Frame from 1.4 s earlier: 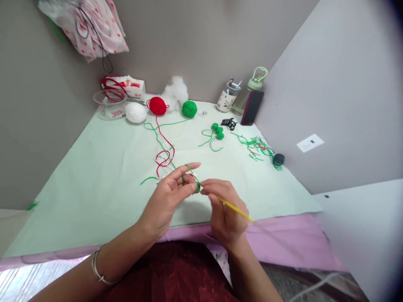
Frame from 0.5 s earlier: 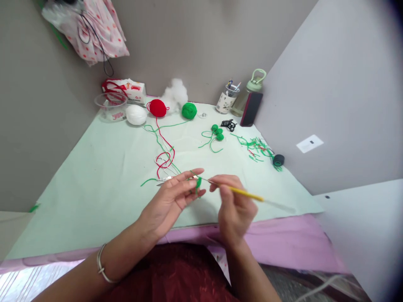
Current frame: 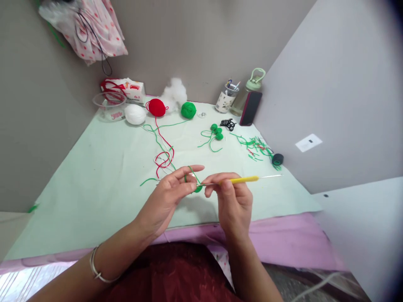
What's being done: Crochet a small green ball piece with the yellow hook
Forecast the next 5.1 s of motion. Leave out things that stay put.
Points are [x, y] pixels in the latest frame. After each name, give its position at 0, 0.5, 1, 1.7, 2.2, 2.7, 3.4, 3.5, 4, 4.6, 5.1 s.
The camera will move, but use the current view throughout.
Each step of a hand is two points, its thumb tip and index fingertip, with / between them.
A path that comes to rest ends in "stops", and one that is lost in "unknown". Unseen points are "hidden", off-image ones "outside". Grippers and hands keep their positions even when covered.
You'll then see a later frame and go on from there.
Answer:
yellow crochet hook: [242, 180] [245, 185] [241, 195] [232, 214] [245, 186] [235, 213] [232, 203] [217, 215] [239, 190] [236, 206] [248, 190]
left hand: [201, 180]/[204, 167] [202, 180]/[203, 169] [202, 179]/[204, 172] [203, 180]/[202, 167] [206, 183]/[206, 173] [204, 182]/[203, 169] [208, 184]/[206, 173] [205, 182]/[205, 172] [206, 185]/[207, 174] [208, 188]/[203, 167] [205, 184]/[203, 169]
right hand: [223, 179]/[211, 181] [221, 182]/[209, 182] [216, 184]/[207, 181] [207, 193]/[198, 186] [221, 181]/[210, 182] [211, 193]/[201, 186] [207, 189]/[200, 183] [204, 191]/[198, 183] [216, 182]/[209, 181] [213, 190]/[204, 188] [224, 186]/[212, 186]

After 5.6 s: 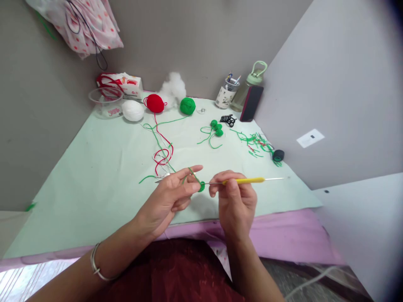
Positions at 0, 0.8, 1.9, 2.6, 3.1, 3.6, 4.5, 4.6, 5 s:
yellow crochet hook: [247, 181] [241, 187] [249, 199] [250, 201] [245, 184] [218, 223] [246, 189] [241, 190] [246, 184]
left hand: [206, 182]/[205, 168] [207, 186]/[205, 167] [205, 181]/[203, 170] [204, 179]/[192, 159] [209, 184]/[198, 162] [207, 183]/[200, 165] [205, 179]/[205, 170] [208, 183]/[207, 170] [204, 181]/[201, 169]
right hand: [228, 180]/[215, 181] [221, 181]/[210, 183] [224, 188]/[214, 185] [226, 190]/[214, 186] [226, 181]/[214, 183] [207, 194]/[198, 187] [225, 181]/[214, 181] [220, 181]/[211, 180] [227, 181]/[216, 182]

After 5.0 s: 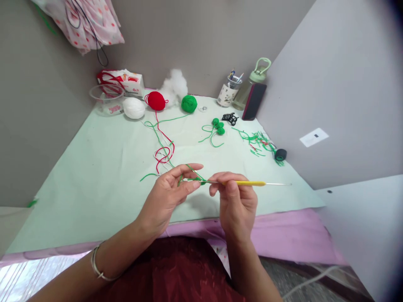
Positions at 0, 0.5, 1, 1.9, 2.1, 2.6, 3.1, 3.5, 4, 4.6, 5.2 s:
yellow crochet hook: [248, 183] [252, 199] [240, 216] [247, 196] [249, 208] [255, 197] [245, 197] [240, 179] [241, 193] [239, 186] [240, 181]
left hand: [205, 179]/[203, 167] [204, 181]/[201, 170] [198, 184]/[201, 170] [203, 182]/[198, 169] [204, 184]/[201, 168] [203, 179]/[202, 162] [209, 183]/[209, 166] [206, 188]/[214, 174] [207, 181]/[206, 166] [211, 178]/[208, 161] [213, 181]/[210, 166]
right hand: [229, 179]/[217, 181] [222, 189]/[212, 187] [211, 196]/[202, 193] [221, 186]/[213, 182] [216, 192]/[210, 186] [230, 188]/[221, 186] [220, 187]/[212, 186] [232, 177]/[223, 181] [213, 185]/[206, 182] [213, 179]/[207, 177] [217, 173]/[211, 173]

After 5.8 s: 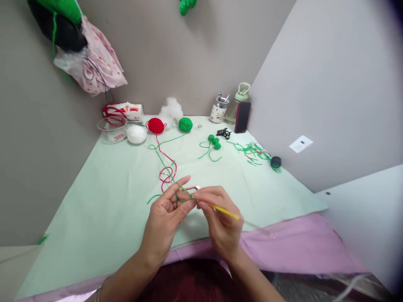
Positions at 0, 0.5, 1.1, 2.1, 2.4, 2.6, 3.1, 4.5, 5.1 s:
yellow crochet hook: [227, 212] [224, 199] [227, 194] [236, 217] [234, 226] [207, 245] [232, 206] [238, 213] [229, 206]
left hand: [198, 197]/[192, 179] [195, 200]/[194, 186] [194, 203]/[194, 187] [192, 203]/[192, 194] [194, 204]/[192, 186] [194, 200]/[193, 182] [199, 204]/[199, 189] [197, 202]/[195, 190] [200, 204]/[200, 189]
right hand: [200, 202]/[192, 197] [204, 194]/[196, 195] [211, 192]/[201, 195] [210, 210]/[199, 207] [206, 213]/[195, 210] [196, 214]/[186, 211] [208, 201]/[199, 199] [214, 207]/[203, 202] [209, 199]/[199, 199]

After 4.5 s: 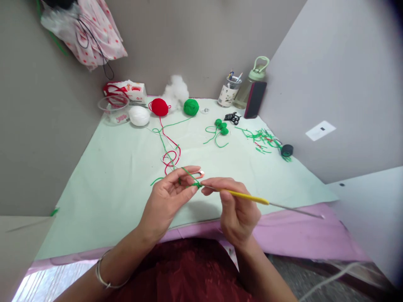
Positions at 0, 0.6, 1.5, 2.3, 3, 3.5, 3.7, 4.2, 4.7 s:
yellow crochet hook: [247, 197] [238, 190] [240, 178] [239, 190] [236, 182] [236, 180] [239, 181] [250, 187] [248, 187]
left hand: [201, 184]/[200, 173] [206, 187]/[205, 172] [200, 185]/[202, 172] [206, 188]/[204, 170] [207, 187]/[204, 169] [206, 186]/[204, 171] [204, 184]/[202, 171] [203, 184]/[201, 178] [202, 183]/[201, 182]
right hand: [220, 191]/[209, 184] [216, 183]/[205, 181] [226, 179]/[213, 181] [216, 183]/[207, 181] [216, 179]/[208, 178] [222, 177]/[213, 177] [223, 179]/[214, 179] [231, 182]/[221, 180] [229, 183]/[217, 182]

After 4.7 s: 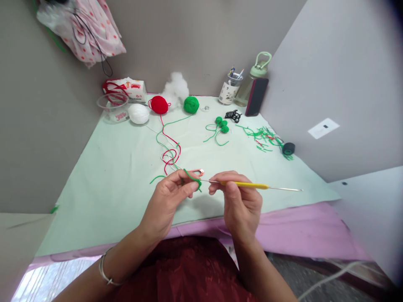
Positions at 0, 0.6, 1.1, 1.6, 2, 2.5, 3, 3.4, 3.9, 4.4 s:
yellow crochet hook: [248, 185] [249, 188] [241, 178] [239, 188] [242, 178] [234, 229] [241, 193] [249, 181] [245, 177] [216, 224]
small green crochet piece: [198, 184] [198, 185] [201, 190] [204, 192] [203, 189] [199, 188] [204, 186] [197, 179] [202, 186] [201, 185]
left hand: [201, 181]/[200, 180] [201, 180]/[199, 182] [206, 189]/[202, 180] [207, 191]/[191, 157] [204, 187]/[192, 160] [204, 189]/[192, 161] [208, 187]/[201, 164] [201, 178]/[202, 167] [203, 183]/[202, 169] [204, 185]/[203, 166]
right hand: [228, 181]/[217, 180] [227, 182]/[216, 182] [226, 178]/[217, 182] [215, 187]/[210, 186] [226, 178]/[218, 182] [207, 201]/[198, 194] [215, 185]/[207, 183] [225, 178]/[216, 177] [229, 176]/[217, 178] [205, 195]/[196, 189]

